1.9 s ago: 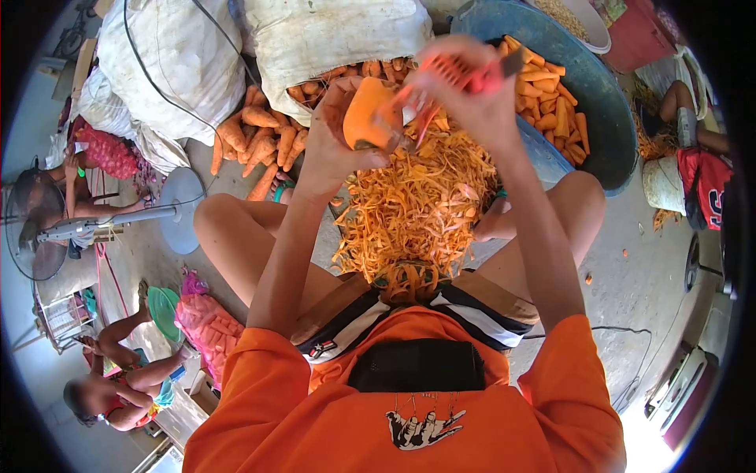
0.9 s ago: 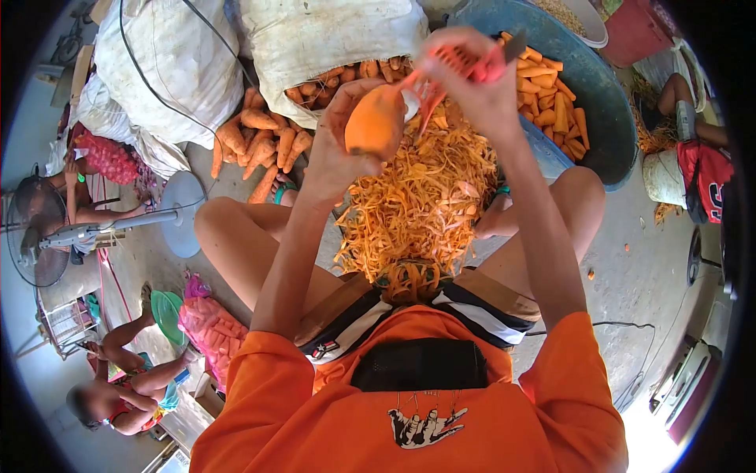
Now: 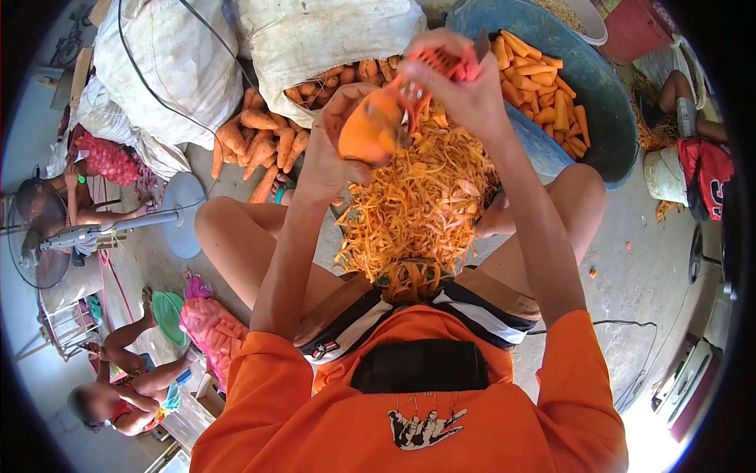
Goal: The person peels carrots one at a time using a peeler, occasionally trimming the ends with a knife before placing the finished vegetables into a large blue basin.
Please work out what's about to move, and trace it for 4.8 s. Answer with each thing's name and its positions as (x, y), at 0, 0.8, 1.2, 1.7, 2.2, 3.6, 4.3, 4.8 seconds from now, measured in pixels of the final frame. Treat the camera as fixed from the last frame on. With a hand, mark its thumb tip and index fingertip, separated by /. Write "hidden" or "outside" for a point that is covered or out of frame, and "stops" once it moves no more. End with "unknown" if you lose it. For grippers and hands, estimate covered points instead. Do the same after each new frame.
short thick carrot: (370, 127) (376, 131) (368, 111) (370, 111) (356, 108) (337, 94) (338, 103) (352, 113)
orange plastic peeler: (425, 77) (448, 51) (409, 84) (435, 80) (440, 59) (373, 152) (413, 124) (407, 122)
small pink-handled knife: (476, 56) (496, 38) (457, 59) (492, 63) (486, 40) (372, 113) (416, 83) (403, 74)
left hand: (373, 180)/(376, 90) (376, 181)/(384, 90) (376, 145)/(372, 82) (386, 151)/(372, 84) (364, 139)/(358, 77) (361, 118)/(322, 71) (344, 138)/(331, 70) (343, 137)/(344, 75)
right hand: (403, 70)/(408, 62) (426, 36)/(434, 28) (390, 77)/(398, 69) (411, 81)/(423, 65) (420, 53)/(433, 48) (371, 131)/(376, 119) (403, 94)/(419, 97) (401, 89)/(414, 90)

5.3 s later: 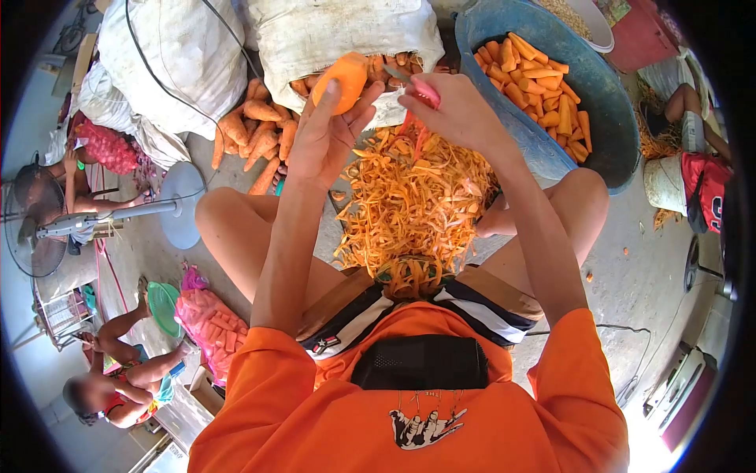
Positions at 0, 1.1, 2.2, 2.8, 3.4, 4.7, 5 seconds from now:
short thick carrot: (341, 83) (379, 107) (368, 101) (366, 108) (360, 97) hidden hidden
orange plastic peeler: (416, 128) (441, 121) (413, 145) (435, 132) (420, 142) (569, 72) (553, 69)
small pink-handled knife: (413, 85) (438, 77) (403, 106) (429, 89) (412, 100) (597, 53) (582, 51)
left hand: (329, 78)/(349, 65) (363, 92)/(389, 104) (394, 113)/(371, 87) (386, 130)/(370, 97) (378, 112)/(357, 88) (426, 101)/(419, 101) (381, 114)/(377, 101)
right hand: (403, 100)/(416, 94) (436, 93)/(454, 97) (407, 120)/(408, 107) (426, 104)/(436, 101) (411, 112)/(421, 104) (562, 50)/(563, 52) (547, 51)/(549, 51)

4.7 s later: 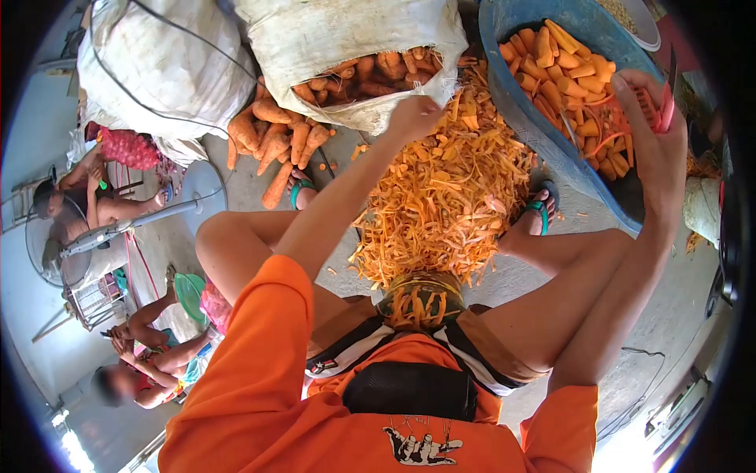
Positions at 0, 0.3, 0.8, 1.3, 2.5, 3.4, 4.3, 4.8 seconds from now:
orange plastic peeler: (626, 116) (604, 102) (584, 102) (548, 111) (462, 73) (370, 228) (456, 97) (372, 223)
small pink-handled knife: (669, 97) (646, 84) (620, 82) (580, 82) (518, 62) (418, 249) (516, 89) (415, 245)
long thick carrot: hidden hidden hidden (366, 58) (368, 200) (350, 189) (357, 200) (351, 194)
left hand: (443, 112)/(436, 109) (395, 119)/(391, 102) (382, 94)/(388, 85) (351, 30)/(378, 22) (357, 152)/(392, 142) (345, 141)/(378, 135) (346, 152)/(373, 145) (345, 145)/(371, 134)
right hand: (622, 82)/(621, 82) (598, 74)/(600, 72) (575, 82)/(577, 79) (532, 90)/(547, 86) (446, 67)/(463, 40) (372, 189)/(369, 167) (455, 82)/(461, 67) (374, 179)/(372, 163)

